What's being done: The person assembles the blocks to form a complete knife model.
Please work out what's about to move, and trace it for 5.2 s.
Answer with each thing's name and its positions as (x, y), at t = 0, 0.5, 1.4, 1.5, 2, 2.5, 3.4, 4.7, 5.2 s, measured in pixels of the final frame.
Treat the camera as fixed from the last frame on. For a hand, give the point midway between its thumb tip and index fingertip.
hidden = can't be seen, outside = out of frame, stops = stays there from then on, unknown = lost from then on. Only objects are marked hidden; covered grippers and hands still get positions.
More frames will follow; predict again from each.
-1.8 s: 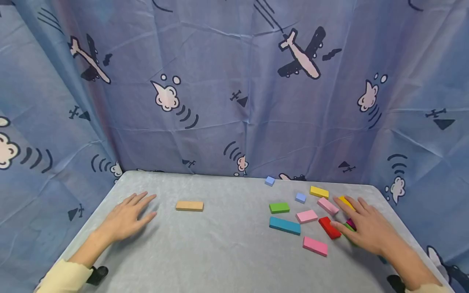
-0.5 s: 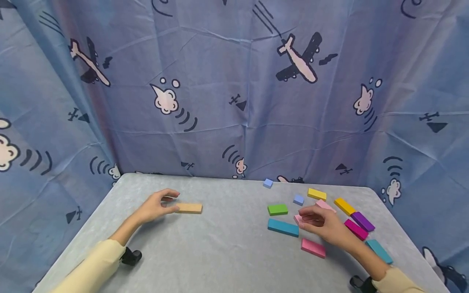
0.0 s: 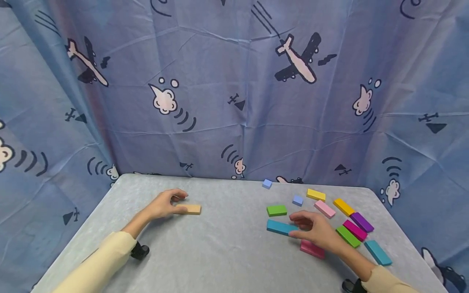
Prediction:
long blue block: (282, 228) (282, 228) (280, 227) (279, 225) (266, 215) (249, 212) (225, 210) (213, 211) (213, 210)
right hand: (297, 224) (290, 225) (288, 226) (287, 224) (275, 215) (257, 213) (233, 210) (222, 211) (232, 205)

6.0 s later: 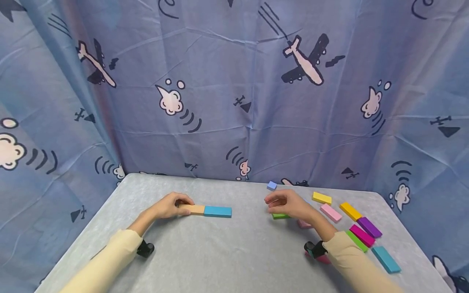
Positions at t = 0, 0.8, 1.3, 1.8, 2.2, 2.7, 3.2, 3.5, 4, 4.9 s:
short green block: (281, 214) (281, 214) (281, 213) (281, 213) (278, 211) (266, 211) (253, 211) (248, 212) (242, 214) (241, 213)
right hand: (275, 206) (289, 208) (288, 212) (287, 213) (284, 211) (272, 210) (259, 211) (254, 212) stops

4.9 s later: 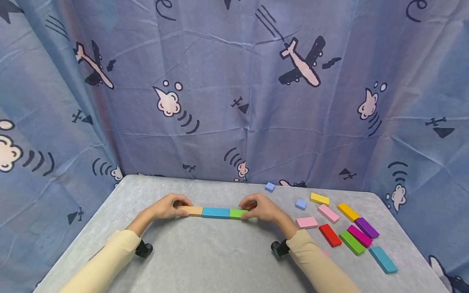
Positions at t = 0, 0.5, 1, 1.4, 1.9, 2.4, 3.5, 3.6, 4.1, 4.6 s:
light pink block: (307, 223) (307, 223) (307, 223) (307, 223) (307, 223) (307, 222) (300, 220) (298, 218) (284, 215) (273, 214)
right hand: (248, 212) (266, 211) (290, 213) (304, 213) (311, 216) (310, 221) (303, 218) (301, 217) (288, 214) (276, 214)

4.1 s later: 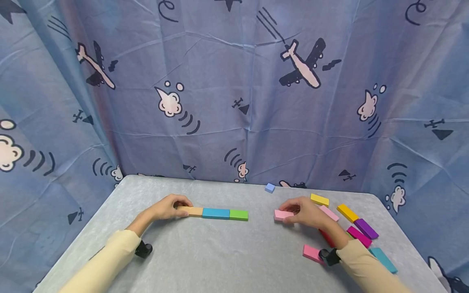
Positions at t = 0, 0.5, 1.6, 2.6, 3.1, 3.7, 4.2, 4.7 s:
light pink block: (284, 216) (273, 215) (258, 216) stops
right hand: (288, 215) (276, 215) (262, 217) (273, 214) (296, 215) (311, 229) (319, 244) (318, 252)

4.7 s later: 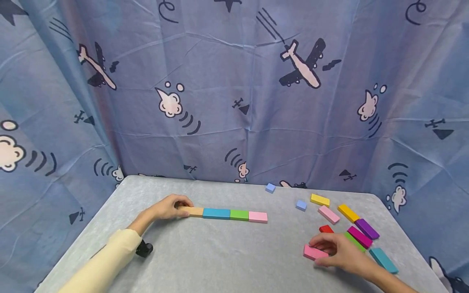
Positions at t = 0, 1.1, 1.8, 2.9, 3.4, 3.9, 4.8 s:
bright pink block: (316, 254) (301, 236) (289, 225) (277, 218) stops
right hand: (319, 252) (303, 232) (292, 222) (281, 217) (280, 217) (280, 217) (315, 217)

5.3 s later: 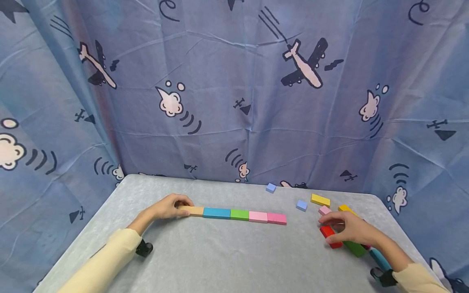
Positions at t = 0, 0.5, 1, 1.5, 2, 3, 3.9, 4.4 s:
red block: (331, 237) (331, 236) (330, 236) (322, 228) (309, 224) (288, 222) (257, 216) (244, 220)
right hand: (329, 231) (331, 237) (331, 236) (323, 226) (313, 222) (290, 221) (263, 216) (253, 220)

